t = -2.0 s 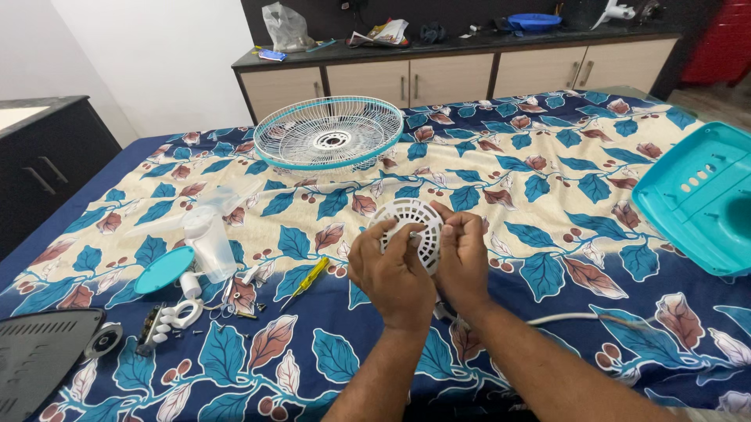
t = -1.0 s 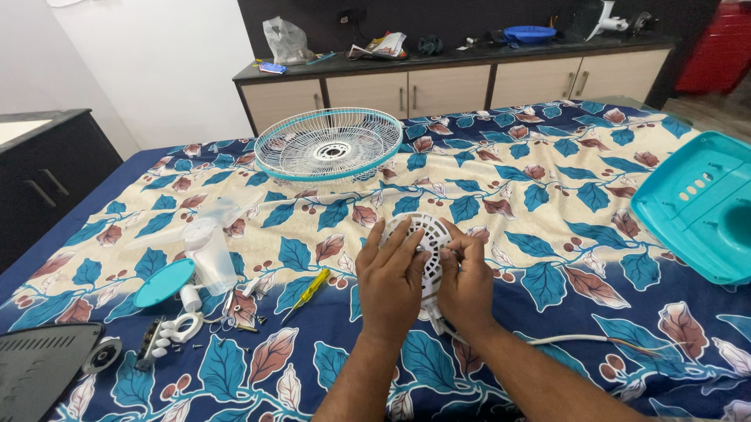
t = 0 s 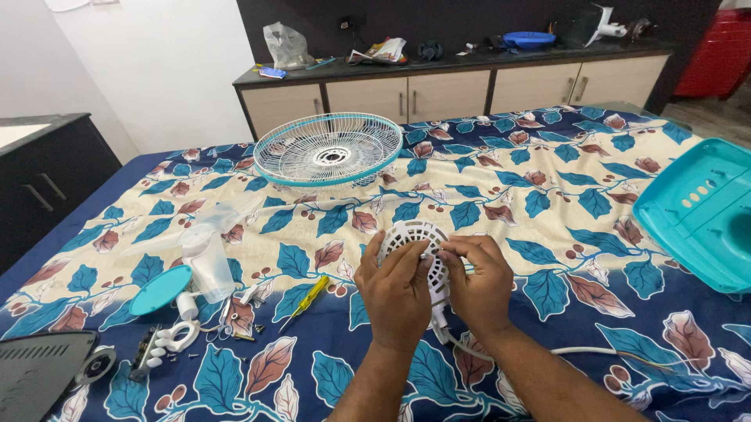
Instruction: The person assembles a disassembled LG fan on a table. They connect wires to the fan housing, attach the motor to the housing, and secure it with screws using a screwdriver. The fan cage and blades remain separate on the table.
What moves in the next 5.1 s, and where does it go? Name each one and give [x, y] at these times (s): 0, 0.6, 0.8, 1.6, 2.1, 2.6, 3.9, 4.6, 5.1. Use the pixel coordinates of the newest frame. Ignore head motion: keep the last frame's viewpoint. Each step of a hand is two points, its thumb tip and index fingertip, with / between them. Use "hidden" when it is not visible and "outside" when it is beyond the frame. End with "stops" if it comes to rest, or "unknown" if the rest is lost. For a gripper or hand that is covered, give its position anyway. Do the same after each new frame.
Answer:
white fan motor: [419, 256] [419, 255] [419, 252] [372, 253] [347, 201] [352, 202] [339, 214] [339, 214] [349, 213]
white motor cable with wires: [581, 349] [581, 349] [581, 349] [554, 330] [469, 222] [464, 232] [470, 246] stops
left hand: [430, 257]/[426, 241] [429, 255]/[425, 240] [428, 257]/[422, 244] [353, 245]/[323, 243] [326, 202]/[307, 213] [338, 212]/[312, 215] [303, 293]/[313, 291] [267, 290]/[258, 285] [337, 242]/[330, 261]
right hand: [439, 251]/[446, 244] [437, 253]/[442, 243] [447, 245]/[453, 240] [435, 319]/[449, 309] [469, 232]/[476, 230] [468, 241]/[478, 224] [296, 295]/[296, 291] [333, 282]/[338, 274] [382, 258]/[394, 226]

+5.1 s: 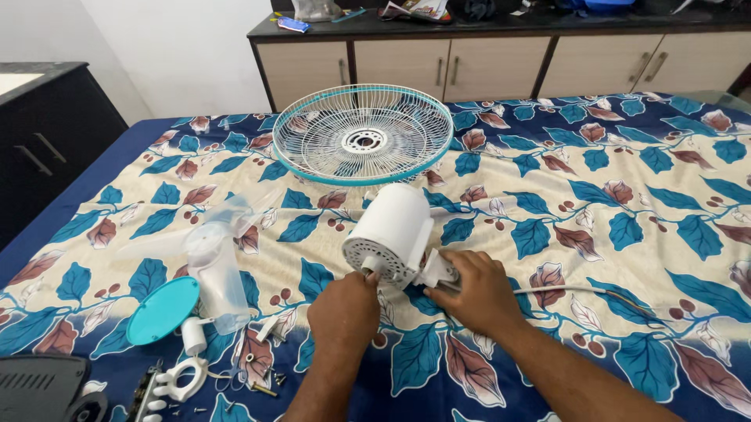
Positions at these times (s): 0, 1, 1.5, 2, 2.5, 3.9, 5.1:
teal LG fan base housing: outside outside outside outside [651, 217] [526, 230] [594, 250]
white motor cable with wires: [557, 288] [573, 303] [570, 337] stops
left hand: [374, 274]/[363, 294] [381, 281]/[371, 283] [422, 287]/[405, 276] [451, 313]/[442, 309] [450, 329]/[449, 318] [454, 379]/[434, 316] [453, 376]/[423, 302]
right hand: [429, 294]/[445, 251] [459, 297]/[467, 289] [601, 267]/[626, 241] outside [699, 292]/[700, 263] [673, 319]/[613, 276] [673, 291]/[671, 282]

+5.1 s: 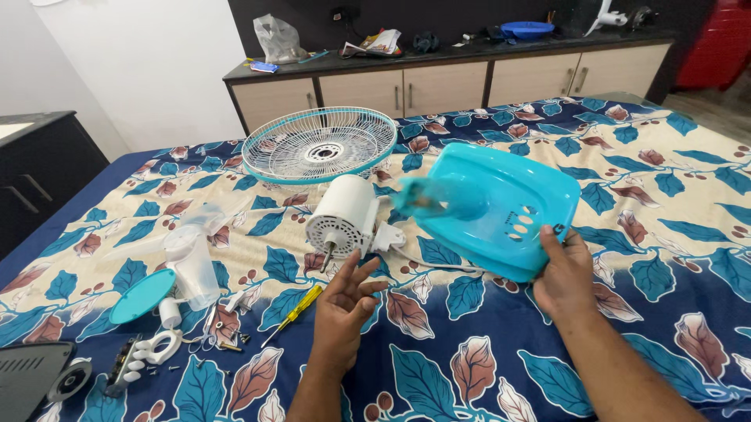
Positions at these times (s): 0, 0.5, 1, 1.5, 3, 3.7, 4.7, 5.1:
teal LG fan base housing: [493, 207] [521, 204] [526, 193] [533, 213] [547, 211] stops
white motor cable with wires: [458, 267] [458, 267] [500, 290] [408, 338] [388, 348] [395, 322] [400, 280] [403, 296]
left hand: [377, 297]/[359, 254] [468, 325]/[465, 280] [487, 287]/[482, 281] [413, 358]/[426, 335] [390, 302]/[367, 279] [400, 346]/[397, 348] [349, 247]/[354, 238] [419, 305]/[412, 270]
right hand: [546, 229]/[548, 224] [564, 231]/[570, 213] [572, 226]/[572, 204] [583, 247]/[596, 233] [417, 325]/[413, 320] [401, 282]/[395, 300] [399, 293]/[401, 304] [412, 282]/[403, 285]

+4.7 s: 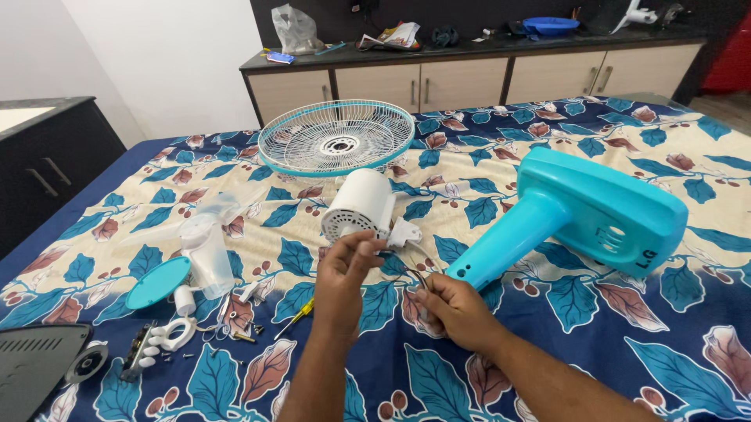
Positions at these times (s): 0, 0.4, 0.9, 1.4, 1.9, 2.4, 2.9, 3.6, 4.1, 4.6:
white motor cable with wires: [420, 279] [421, 296] [417, 283] [418, 285] [424, 285] [420, 288] [421, 286] [417, 289] [421, 287] [426, 288]
left hand: [369, 244]/[374, 234] [438, 306]/[431, 269] [418, 290]/[413, 289] [424, 291]/[417, 287] [419, 295]/[413, 301] [414, 290]/[411, 294] [418, 295]/[415, 301] [415, 294]/[411, 300] [415, 297]/[413, 303] [416, 292]/[420, 284]
right hand: [416, 292]/[418, 303] [430, 281]/[420, 284] [442, 272]/[439, 273] [440, 280]/[437, 281] [436, 277]/[448, 258] [428, 287]/[444, 295] [433, 294]/[421, 269] [437, 276]/[426, 296] [429, 287]/[433, 275] [424, 293]/[427, 285]

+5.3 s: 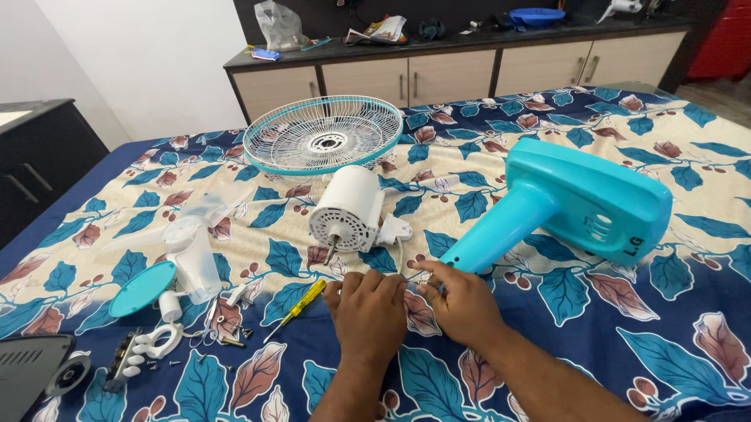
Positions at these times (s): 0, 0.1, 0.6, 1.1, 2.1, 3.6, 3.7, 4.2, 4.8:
teal LG fan base housing: [563, 204] [563, 204] [563, 204] [565, 201] [550, 207] [549, 210] stops
white motor cable with wires: [411, 280] [411, 278] [416, 277] [401, 274] [420, 281] [418, 303] [408, 307] [432, 297] [428, 298]
left hand: [399, 284]/[401, 284] [401, 282]/[399, 281] [413, 292]/[410, 289] [406, 290]/[400, 287] [421, 284]/[414, 284] [429, 296]/[421, 299] [419, 293]/[414, 295] [435, 299]/[434, 300] [429, 296]/[424, 296]
right hand: [418, 288]/[418, 270] [419, 292]/[416, 270] [424, 277]/[434, 284] [488, 265]/[466, 228] [460, 267]/[458, 232] [456, 272]/[448, 239] [460, 279]/[448, 244] [436, 306]/[439, 291] [436, 304]/[439, 283]

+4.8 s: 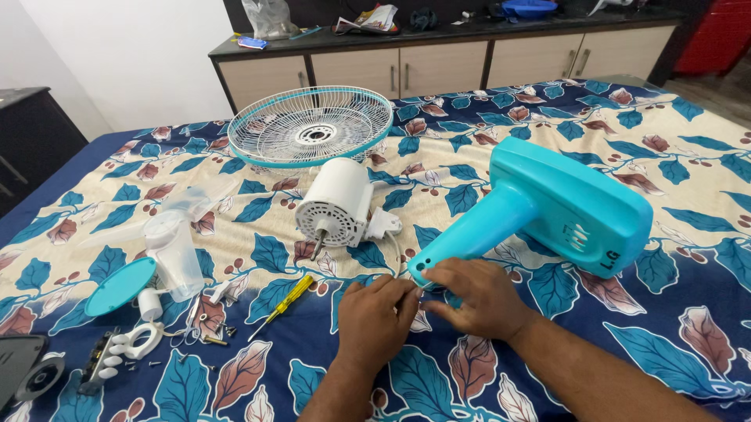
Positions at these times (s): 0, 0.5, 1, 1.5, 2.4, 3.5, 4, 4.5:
white motor cable with wires: [418, 294] [424, 292] [423, 292] [421, 288] [430, 286] [409, 300] [389, 296] [421, 259]
left hand: [419, 292]/[414, 292] [426, 297]/[418, 294] [425, 300]/[419, 298] [421, 296]/[416, 296] [427, 294]/[427, 286] [420, 291]/[414, 286] [406, 284]/[401, 284] [424, 264]/[418, 263]
right hand: [426, 300]/[430, 279] [429, 293]/[433, 290] [430, 288]/[432, 283] [432, 292]/[428, 280] [437, 284]/[442, 297] [435, 282]/[433, 272] [452, 272]/[422, 245] [459, 254]/[465, 219]

